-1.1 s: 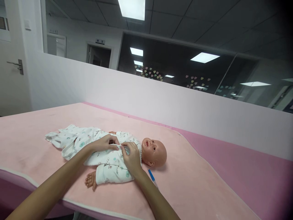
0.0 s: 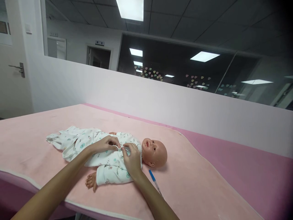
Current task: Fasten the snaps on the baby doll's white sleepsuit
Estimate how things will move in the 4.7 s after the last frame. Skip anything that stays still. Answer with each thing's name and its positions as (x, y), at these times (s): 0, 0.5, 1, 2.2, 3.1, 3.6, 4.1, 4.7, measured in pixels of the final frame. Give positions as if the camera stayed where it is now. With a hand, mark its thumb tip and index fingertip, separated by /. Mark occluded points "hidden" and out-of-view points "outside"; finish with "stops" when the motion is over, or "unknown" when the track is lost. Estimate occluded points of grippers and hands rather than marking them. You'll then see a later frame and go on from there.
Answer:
left hand: (119, 149)/(120, 150) (121, 146)/(118, 149) (113, 144)/(109, 148) (108, 144)/(108, 146) (107, 152)/(109, 144) (106, 151)/(108, 145) (105, 150)/(109, 144) (110, 144)/(111, 145)
right hand: (125, 148)/(122, 147) (122, 149)/(120, 149) (120, 148)/(117, 144) (112, 146)/(112, 148) (111, 148)/(111, 150) (112, 147)/(111, 147) stops

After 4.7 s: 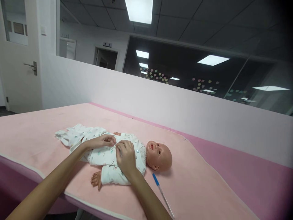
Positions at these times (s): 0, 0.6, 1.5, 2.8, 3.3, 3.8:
clear pen with blue cap: (163, 194) (163, 194) (163, 194) (163, 194) (165, 181) (144, 139)
left hand: (116, 144)/(116, 145) (116, 140)/(115, 137) (135, 137)/(131, 139) (132, 134)/(132, 135) (137, 136)/(138, 137) (135, 141)/(139, 135)
right hand: (118, 148)/(116, 148) (119, 154)/(113, 154) (161, 144)/(158, 146) (171, 167)/(171, 165) (168, 185)/(164, 187) (141, 139)/(139, 138)

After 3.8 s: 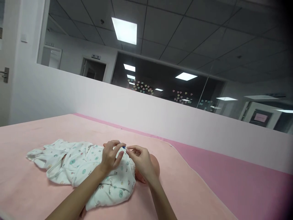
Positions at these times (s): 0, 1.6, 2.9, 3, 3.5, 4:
clear pen with blue cap: (130, 150) hidden (146, 202) (145, 192) stops
left hand: (123, 152)/(126, 146) (116, 140)/(118, 147) (128, 165)/(129, 165) (128, 165)/(128, 164) (123, 162)/(127, 161) (125, 160)/(128, 161)

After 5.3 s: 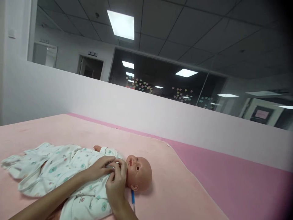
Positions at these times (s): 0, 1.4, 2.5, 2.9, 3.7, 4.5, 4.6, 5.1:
white patterned sleepsuit: (75, 172) (77, 165) (86, 165) (81, 178) (72, 180) (74, 180) stops
left hand: (115, 167)/(111, 168) (114, 169)/(113, 172) (113, 170)/(115, 169) (108, 172)/(106, 171) (99, 169)/(98, 170) (100, 172)/(102, 168) (102, 168)/(103, 168) (90, 166)/(90, 168)
right hand: (116, 174)/(109, 166) (116, 177)/(110, 170) (114, 179)/(108, 169) (113, 176)/(108, 167) (106, 169)/(104, 168) (107, 168)/(104, 168) (107, 168)/(104, 168) (109, 167)/(107, 169)

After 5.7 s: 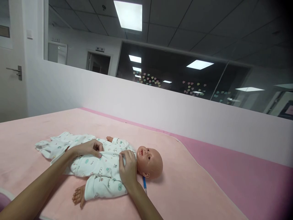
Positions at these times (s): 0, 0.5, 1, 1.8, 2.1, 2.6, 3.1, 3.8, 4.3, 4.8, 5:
clear pen with blue cap: (146, 189) (146, 189) (146, 189) (146, 189) (146, 189) (147, 193) (148, 196) hidden hidden hidden hidden
white patterned sleepsuit: (92, 162) (92, 162) (92, 162) (93, 162) (94, 161) (85, 155) (86, 155) (85, 154) (91, 162) (94, 162) (94, 162)
left hand: (102, 157)/(99, 154) (103, 153)/(102, 152) (101, 157)/(103, 156) (104, 147)/(105, 146) (118, 132)/(118, 135) (125, 158)/(127, 155) (121, 139)/(125, 141) (120, 138)/(125, 140) (119, 134)/(122, 137) (118, 140)/(113, 144) (115, 141)/(108, 150)
right hand: (122, 156)/(119, 156) (122, 156)/(119, 156) (122, 156)/(119, 156) (122, 156)/(119, 157) (125, 160)/(120, 158) (137, 155)/(132, 155) (149, 185)/(147, 186) (133, 148)/(130, 149) (132, 144)/(133, 142) (157, 145)/(156, 148) (158, 147)/(154, 150)

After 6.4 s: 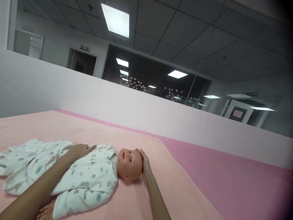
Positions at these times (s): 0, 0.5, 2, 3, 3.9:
white patterned sleepsuit: (70, 171) (70, 171) (68, 177) (70, 175) (68, 177)
left hand: (96, 145)/(86, 155) (96, 145)/(87, 155) (107, 152)/(108, 156) (104, 144)/(105, 150) (106, 144)/(108, 145)
right hand: (139, 148)/(133, 152) (137, 153)/(134, 152) (133, 157)/(132, 152) (115, 153)/(110, 154) (131, 179)/(132, 173)

